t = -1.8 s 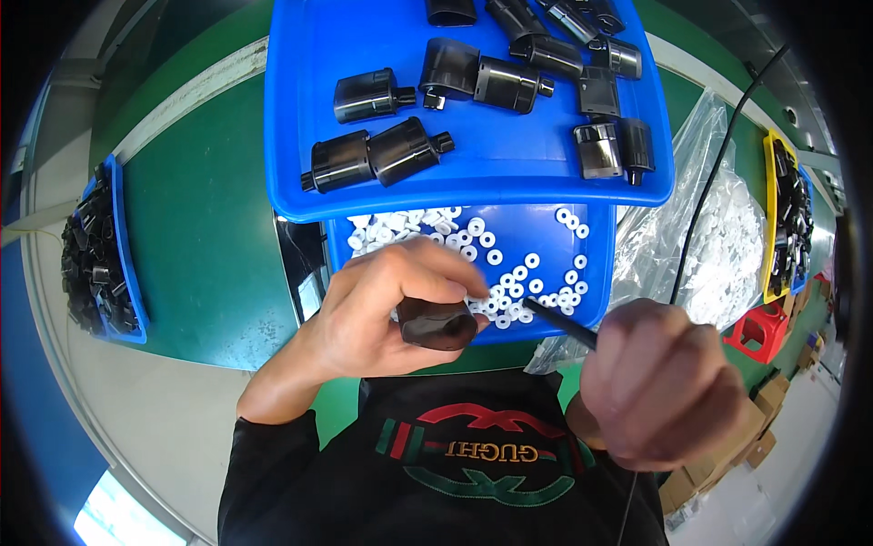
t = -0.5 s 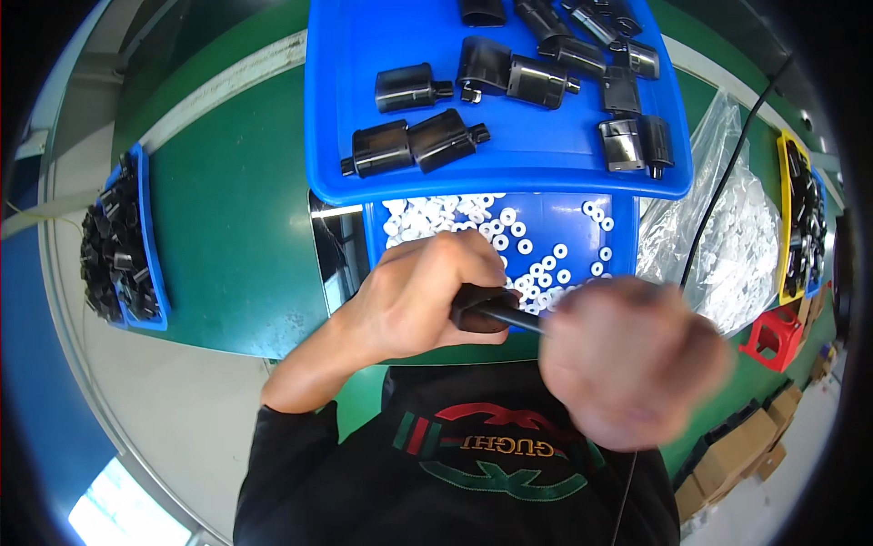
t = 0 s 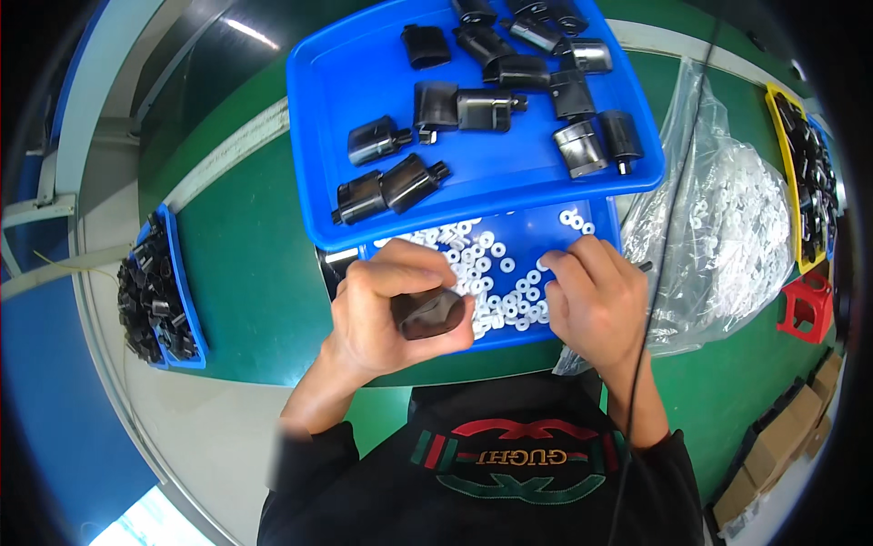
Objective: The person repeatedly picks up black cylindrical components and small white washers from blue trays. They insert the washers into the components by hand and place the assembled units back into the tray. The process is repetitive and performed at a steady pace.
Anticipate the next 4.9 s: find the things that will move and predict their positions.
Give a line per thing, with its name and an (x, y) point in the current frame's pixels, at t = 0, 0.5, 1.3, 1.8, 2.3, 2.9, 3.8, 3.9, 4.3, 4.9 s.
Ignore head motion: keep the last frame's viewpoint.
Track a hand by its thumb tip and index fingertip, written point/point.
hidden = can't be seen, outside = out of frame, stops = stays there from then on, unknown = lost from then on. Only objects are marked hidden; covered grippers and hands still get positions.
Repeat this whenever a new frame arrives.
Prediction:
black rod tool: (630, 272) (634, 271) (635, 277) (637, 274) (619, 295) (579, 336) (582, 322) (582, 321) (573, 334) (555, 357)
black plastic shell: (428, 313) outside outside outside hidden hidden hidden hidden hidden hidden
black plastic shell: (426, 46) (426, 46) (417, 56) (411, 243) (443, 269) (477, 294) (461, 325) (473, 321) (508, 357) (492, 333)
small white washer: hidden hidden (523, 242) (527, 255) (536, 258) (515, 310) (478, 311) (486, 308) (515, 353) hidden
left hand: (478, 300)/(428, 268) (311, 9)/outside (432, 71)/(411, 34) (396, 275)/(391, 218) (442, 299)/(446, 238) (454, 319)/(492, 267) (460, 354)/(475, 294) (466, 344)/(479, 281) (441, 328)/(465, 245) (417, 295)/(435, 277)
right hand: (562, 276)/(554, 263) (548, 259)/(542, 216) (543, 260)/(541, 236) (539, 267)/(538, 249) (545, 264)/(548, 251) (518, 318)/(511, 294) (543, 292)/(541, 254) (530, 316)/(531, 261) (506, 365)/(500, 311) (503, 354)/(498, 303)

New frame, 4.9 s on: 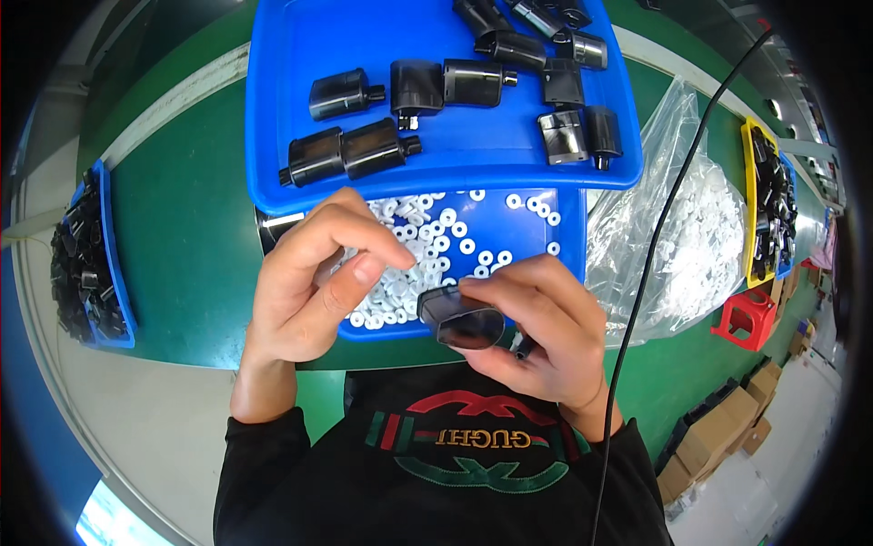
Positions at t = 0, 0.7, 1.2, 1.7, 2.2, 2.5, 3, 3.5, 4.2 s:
black rod tool: (525, 347) (508, 364) (498, 341) (517, 345) (537, 348) (585, 309) (618, 255) (603, 254) (615, 255)
black plastic shell: (461, 318) (422, 320) (420, 308) (422, 312) (389, 304) (365, 286) outside outside outside
black plastic shell: (482, 15) (482, 15) (482, 15) (482, 15) (482, 15) (482, 15) (482, 15) (482, 15) (427, 28)
black plastic shell: (416, 87) (416, 87) (416, 87) (416, 87) (416, 87) (416, 87) (416, 87) (416, 87) (416, 105)
left hand: (378, 271)/(403, 253) (425, 341)/(468, 268) (452, 306)/(442, 288) (455, 318)/(438, 287) (415, 272)/(406, 273) (394, 260)/(379, 260) outside outside (385, 48)/(431, 8)
right hand: (465, 340)/(471, 286) (465, 340)/(454, 287) (560, 451)/(616, 457) (468, 399)/(505, 401) (604, 461)/(626, 447) (541, 273)/(547, 258) (531, 248)/(531, 218) (519, 228)/(520, 201) (509, 237)/(522, 232)

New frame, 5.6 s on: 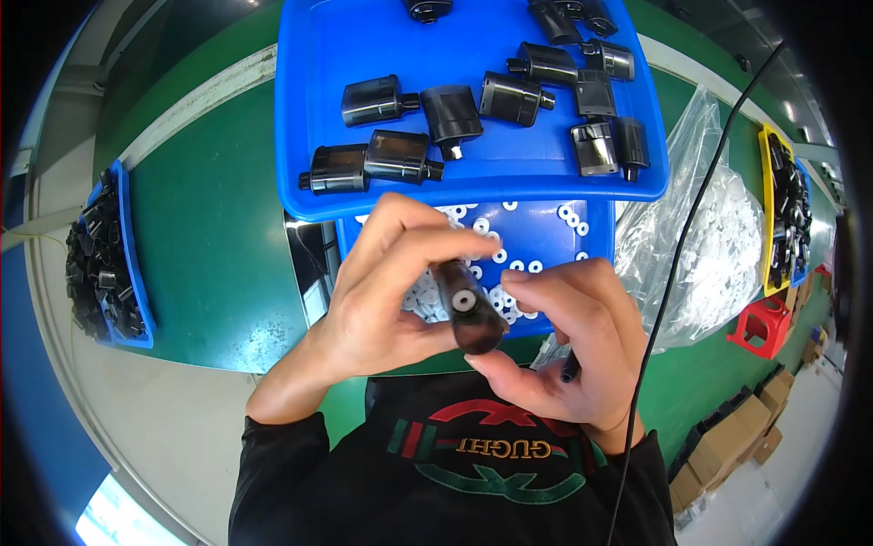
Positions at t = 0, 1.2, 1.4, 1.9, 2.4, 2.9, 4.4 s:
black rod tool: (570, 367) hidden hidden hidden (621, 293) (607, 285) (576, 384)
black plastic shell: (468, 306) (449, 322) (440, 297) (394, 253) outside hidden hidden
black plastic shell: (427, 8) (427, 8) (427, 8) (427, 8) (427, 8) (427, 8) (463, 316)
left hand: (487, 320)/(469, 264) (480, 315)/(459, 298) (472, 305)/(451, 284) (456, 278)/(408, 223) outside outside (457, 357)/(447, 287)
right hand: (483, 340)/(504, 281) (495, 446)/(521, 421) (490, 425)/(540, 435) (572, 308)/(569, 268) (535, 266)/(537, 259) (508, 276)/(513, 257) (473, 376)/(507, 295)

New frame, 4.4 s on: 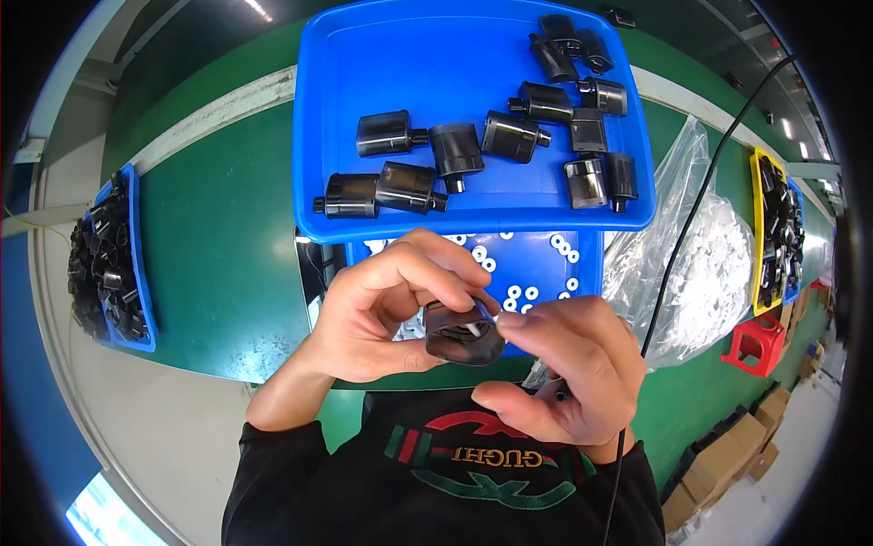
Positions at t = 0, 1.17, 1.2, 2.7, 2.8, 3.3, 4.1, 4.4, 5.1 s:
black rod tool: (561, 393) (496, 354) (490, 349) (648, 406) (602, 391) (599, 328) (593, 290) (585, 284) (583, 284)
black plastic shell: (462, 333) (457, 342) (459, 343) (440, 337) (445, 338) (445, 347) (414, 57) outside outside
black plastic shell: (552, 59) (552, 59) (552, 59) (552, 59) (552, 59) (552, 59) (552, 59) (552, 59) (504, 69)
black plastic shell: (558, 30) (558, 30) (558, 30) (558, 30) (558, 30) (558, 30) (558, 30) (558, 30) (536, 23)
black plastic shell: (544, 102) (544, 102) (544, 102) (544, 102) (544, 102) (544, 102) (544, 102) (544, 102) (524, 112)
left hand: (456, 370)/(449, 307) (474, 345)/(472, 316) (477, 345)/(472, 315) (465, 341)/(462, 307) (474, 343)/(469, 308) (470, 342)/(468, 313) (405, 80)/(379, 63) outside (553, 94)/(576, 57)
right hand: (470, 387)/(501, 315) (541, 439)/(594, 459) (526, 429)/(581, 454) (665, 458)/(577, 414) (677, 396)/(568, 389) (719, 413)/(552, 448) (481, 291)/(492, 255) (497, 286)/(501, 276) (491, 291)/(501, 286)

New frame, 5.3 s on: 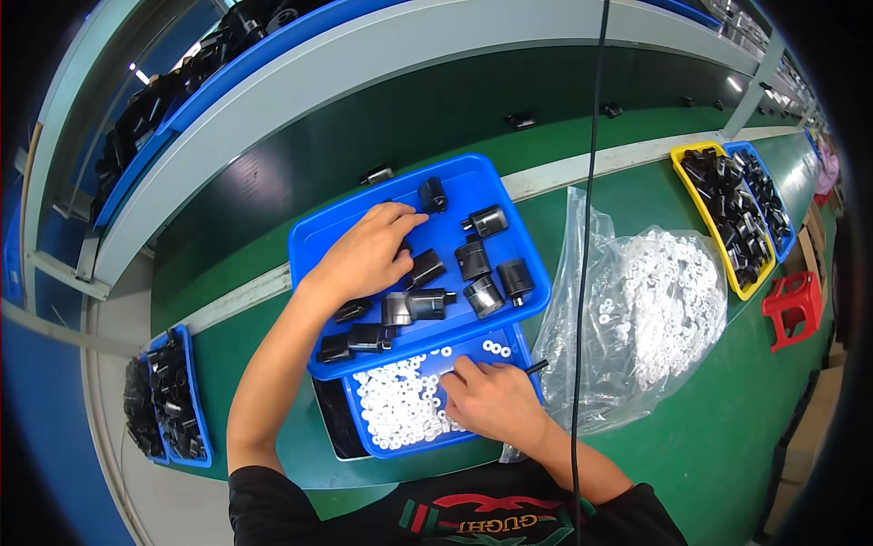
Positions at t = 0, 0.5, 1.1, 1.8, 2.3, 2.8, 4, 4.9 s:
black rod tool: (535, 367) (535, 365) (480, 429) (459, 386) (454, 453) (419, 436) (377, 419) (460, 406)
black plastic shell: (399, 246) (372, 267) (362, 415) (378, 431) (405, 437) (387, 431) (369, 428) (323, 408)
black plastic shell: (408, 202) (368, 238) stops
left hand: (406, 253)/(422, 216) (379, 279)/(383, 250) (376, 487)/(381, 409) (408, 450)/(387, 422) (436, 468)/(418, 425) (436, 443)/(404, 417) (426, 442)/(384, 409) (388, 402)/(341, 390)
right hand: (460, 396)/(463, 390) (463, 394)/(457, 385) (449, 428)/(447, 414) (410, 458)/(389, 419) (425, 447)/(402, 418) (464, 487)/(492, 492) (393, 468)/(442, 474) (452, 489)/(476, 507)

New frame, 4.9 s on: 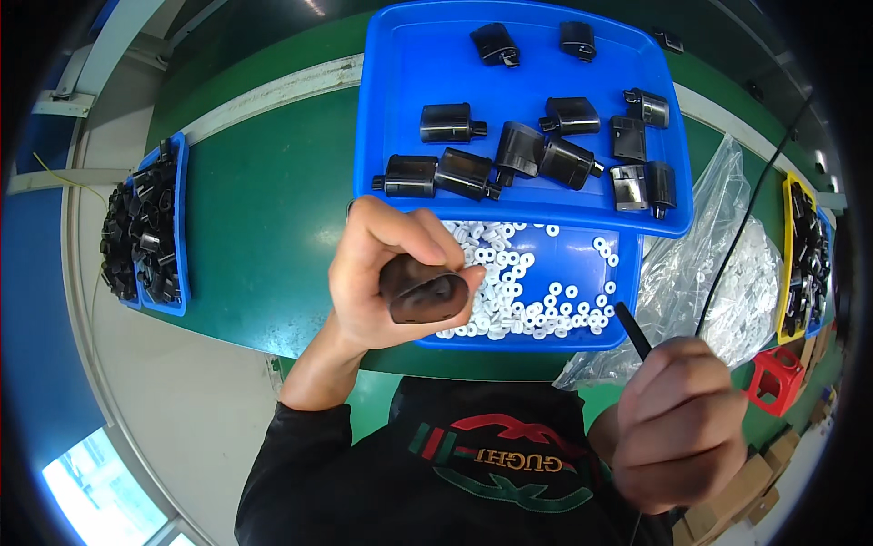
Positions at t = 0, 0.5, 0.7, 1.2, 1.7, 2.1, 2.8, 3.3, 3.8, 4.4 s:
black rod tool: (638, 339) (684, 406) (718, 400) (651, 314) (632, 303) (644, 312) (614, 298) (586, 285) (618, 339) (600, 383)
black plastic shell: (423, 289) (444, 44) outside outside outside outside outside outside outside hidden
black plastic shell: (495, 44) (495, 44) (495, 44) (495, 44) (483, 39) (485, 79) (472, 225) (451, 212) (492, 278) (479, 295)
small white washer: hidden hidden hidden hidden hidden hidden (572, 268) (577, 267) (583, 267) (527, 325)
left hand: (480, 281)/(429, 249) (394, 90)/(345, 42) outside outside (494, 58)/(487, 34) (464, 107)/(494, 61) (451, 250)/(497, 207) (442, 261)/(437, 177) (482, 299)/(514, 240) (510, 308)/(491, 259)
right hand: (607, 469)/(617, 492) outside (637, 536)/outside (600, 269)/(613, 240) (577, 255)/(592, 228) (572, 277)/(582, 274) (577, 279)/(581, 265) (578, 249)/(578, 240) (582, 282)/(586, 265) (515, 345)/(538, 313)

